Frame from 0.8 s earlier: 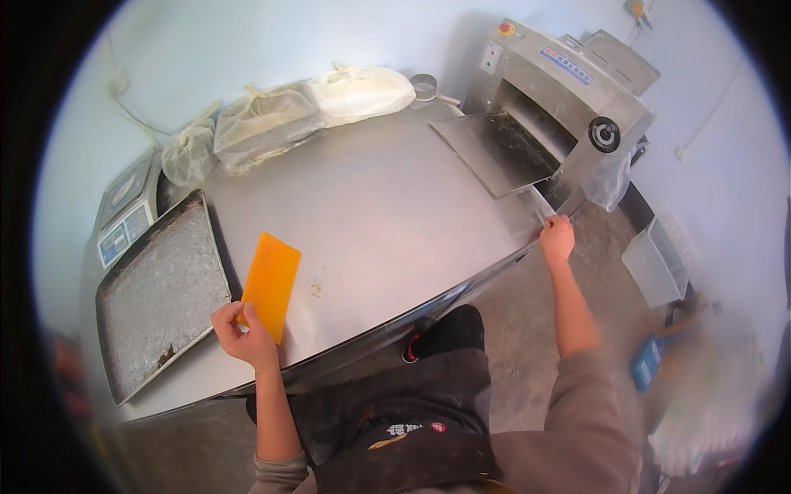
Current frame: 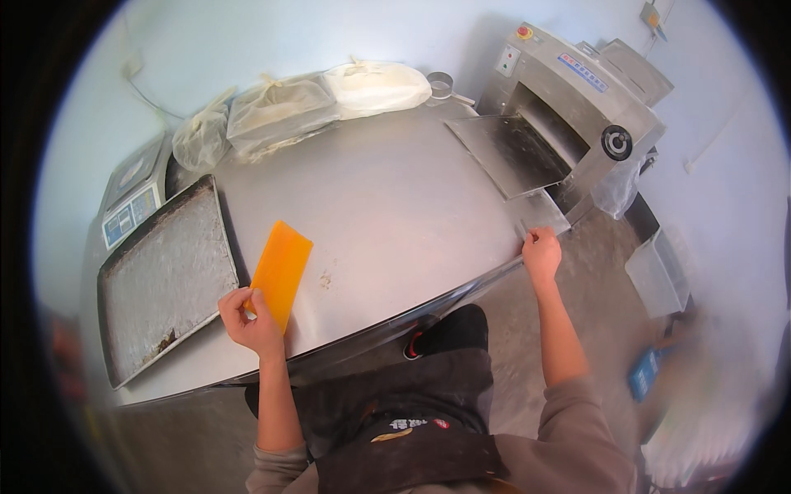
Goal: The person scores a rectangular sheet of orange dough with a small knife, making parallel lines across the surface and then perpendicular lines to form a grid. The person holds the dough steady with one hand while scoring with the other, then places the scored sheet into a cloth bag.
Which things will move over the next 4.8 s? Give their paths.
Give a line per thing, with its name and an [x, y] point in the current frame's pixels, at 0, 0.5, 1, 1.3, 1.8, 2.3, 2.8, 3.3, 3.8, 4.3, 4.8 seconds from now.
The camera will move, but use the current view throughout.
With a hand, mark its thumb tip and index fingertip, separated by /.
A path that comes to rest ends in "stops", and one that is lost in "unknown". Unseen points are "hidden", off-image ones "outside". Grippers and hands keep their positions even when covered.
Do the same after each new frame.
orange plastic dough scraper: [281, 274] [278, 271] [281, 269] [281, 270] [275, 270] [285, 263] [305, 183] [314, 147] [321, 145] [317, 139] [310, 130]
small metal blade: [525, 230] [354, 251] [499, 242] [360, 267] [443, 211] [374, 202] [384, 191] [394, 180] stops
left hand: [254, 293]/[248, 292] [253, 295]/[248, 295] [260, 292]/[255, 293] [260, 290]/[255, 293] [264, 290]/[258, 294] [279, 287]/[266, 278] [293, 199]/[286, 188] [278, 187]/[266, 173] [283, 137]/[273, 126] [270, 126]/[265, 126] [267, 106]/[263, 108]
right hand: [529, 233]/[530, 230] [373, 252]/[370, 255] [506, 249]/[505, 249] [381, 270]/[382, 275] [453, 214]/[452, 216] [383, 208]/[382, 207] [376, 169]/[376, 148] [345, 154]/[339, 145] [347, 146]/[343, 137] [342, 141]/[339, 132] [338, 136]/[334, 128]

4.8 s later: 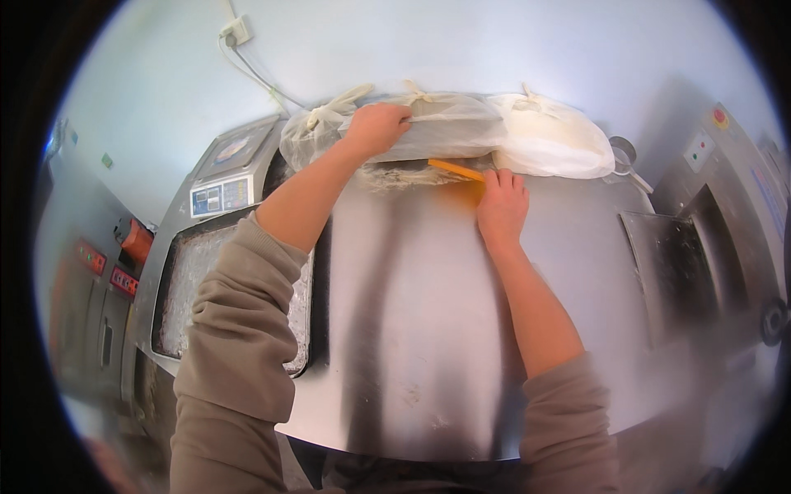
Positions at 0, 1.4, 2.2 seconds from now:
orange plastic dough scraper: [459, 170] [390, 170] [460, 177]
left hand: [408, 124]/[402, 123] [416, 124]/[410, 126] [417, 136]/[413, 135]
right hand: [492, 190]/[488, 178] [411, 180]/[402, 167] [505, 200]/[488, 180]

